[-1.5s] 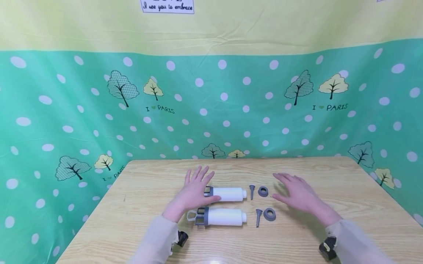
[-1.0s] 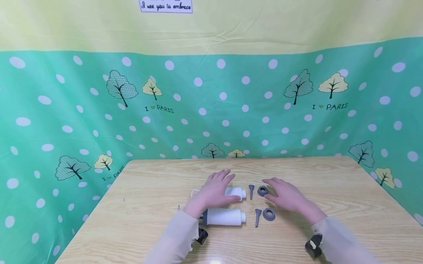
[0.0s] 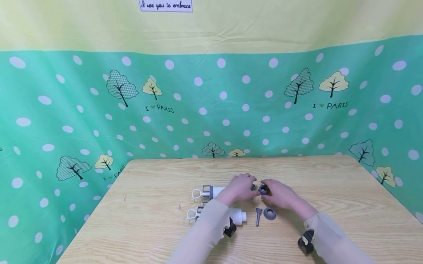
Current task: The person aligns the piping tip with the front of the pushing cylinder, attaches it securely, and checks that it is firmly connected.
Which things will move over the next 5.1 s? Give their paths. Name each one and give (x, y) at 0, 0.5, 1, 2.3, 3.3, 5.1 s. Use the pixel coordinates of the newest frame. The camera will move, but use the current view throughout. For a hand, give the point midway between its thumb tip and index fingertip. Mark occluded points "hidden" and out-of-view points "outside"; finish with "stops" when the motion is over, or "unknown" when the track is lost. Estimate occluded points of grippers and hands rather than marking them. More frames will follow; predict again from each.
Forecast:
long gray piping tip: (252, 188) (254, 189) (253, 189) (252, 187) (247, 180) (254, 185)
gray coupler ring: (264, 189) (263, 190) (264, 192) (259, 190) (254, 186) (256, 186)
left hand: (256, 187) (256, 191) (251, 190) (249, 179) (242, 175) (252, 184)
right hand: (261, 190) (261, 191) (261, 193) (256, 190) (252, 189) (252, 187)

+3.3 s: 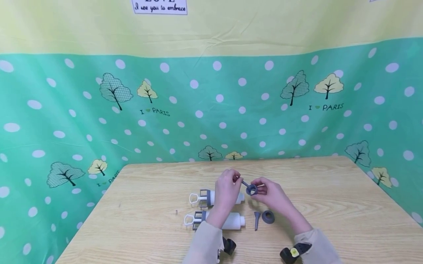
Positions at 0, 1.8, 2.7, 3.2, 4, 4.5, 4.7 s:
white piping syringe cylinder: (219, 197) (219, 197) (219, 197) (220, 197) (221, 196) (220, 189) (220, 188)
long gray piping tip: (245, 183) (251, 188) (254, 187) (254, 189) (250, 185) stops
gray coupler ring: (252, 189) (254, 189) (253, 187) (251, 188) (248, 185) stops
left hand: (240, 178) (250, 187) (247, 187) (232, 196) (230, 198) (227, 189) (228, 187)
right hand: (250, 192) (249, 191) (249, 190) (250, 190) (244, 186) stops

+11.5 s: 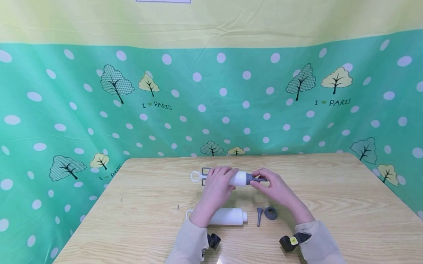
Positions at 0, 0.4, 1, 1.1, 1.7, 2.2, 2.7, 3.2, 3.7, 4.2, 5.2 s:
white piping syringe cylinder: (223, 177) (224, 177) (224, 178) (224, 178) (225, 178) (224, 178) (225, 181) (223, 186) (222, 192) (219, 193) (218, 192)
long gray piping tip: (259, 180) (260, 180) (260, 180) (260, 180) (260, 181) (260, 181) (260, 183) (257, 184) (255, 189) (252, 191) (252, 192)
gray coupler ring: (249, 179) (250, 179) (250, 179) (250, 179) (250, 180) (251, 180) (250, 182) (248, 185) (245, 190) (243, 191) hidden
left hand: (235, 180) (235, 180) (235, 180) (235, 180) (236, 180) (236, 181) (236, 183) (234, 187) (233, 193) (229, 193) (251, 200)
right hand: (249, 181) (249, 181) (248, 181) (248, 181) (246, 182) (246, 181) (247, 182) (245, 185) (245, 191) (246, 191) (259, 202)

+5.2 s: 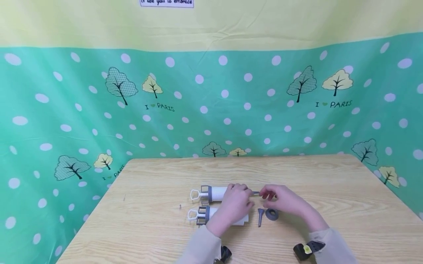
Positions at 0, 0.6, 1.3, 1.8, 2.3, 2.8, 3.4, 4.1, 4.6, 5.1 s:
long gray piping tip: (260, 216) (260, 217) (260, 216) (255, 209) (250, 199) (247, 185) (247, 183) (249, 186) (252, 188) (253, 187)
gray coupler ring: (272, 214) (272, 213) (272, 214) (267, 209) (262, 196) (257, 188) (255, 188) stops
left hand: (252, 201) (261, 211) (260, 211) (253, 202) (247, 195) (243, 184) (243, 182) (247, 186) (249, 188) (250, 190)
right hand: (260, 203) (269, 216) (269, 217) (267, 211) (261, 198) (255, 190) (253, 191) (251, 191) stops

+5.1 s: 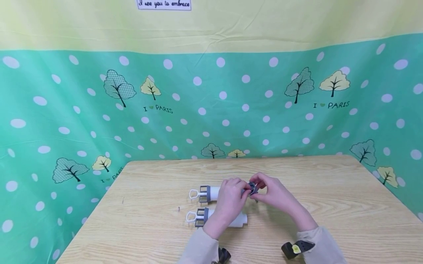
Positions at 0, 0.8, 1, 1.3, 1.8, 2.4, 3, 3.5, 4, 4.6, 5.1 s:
white piping syringe cylinder: (220, 218) (220, 218) (220, 218) (220, 218) (220, 218) (220, 219) (220, 216) (221, 211) (221, 206) (219, 196) (220, 195)
long gray piping tip: (252, 188) (253, 189) (253, 191) (255, 194) (255, 202) (254, 211) (255, 215) (254, 211) (256, 205) (255, 194) (256, 195)
gray coupler ring: (252, 188) (254, 189) (253, 191) (254, 194) (255, 202) (252, 211) (250, 216) (249, 211) (249, 203) (246, 193) (246, 194)
left hand: (249, 191) (249, 191) (249, 192) (247, 195) (241, 206) (237, 221) (235, 221) (236, 214) (237, 208) (236, 198) (236, 197)
right hand: (248, 191) (248, 192) (249, 194) (251, 197) (252, 205) (249, 214) (248, 219) (245, 216) (244, 205) (243, 196) (242, 194)

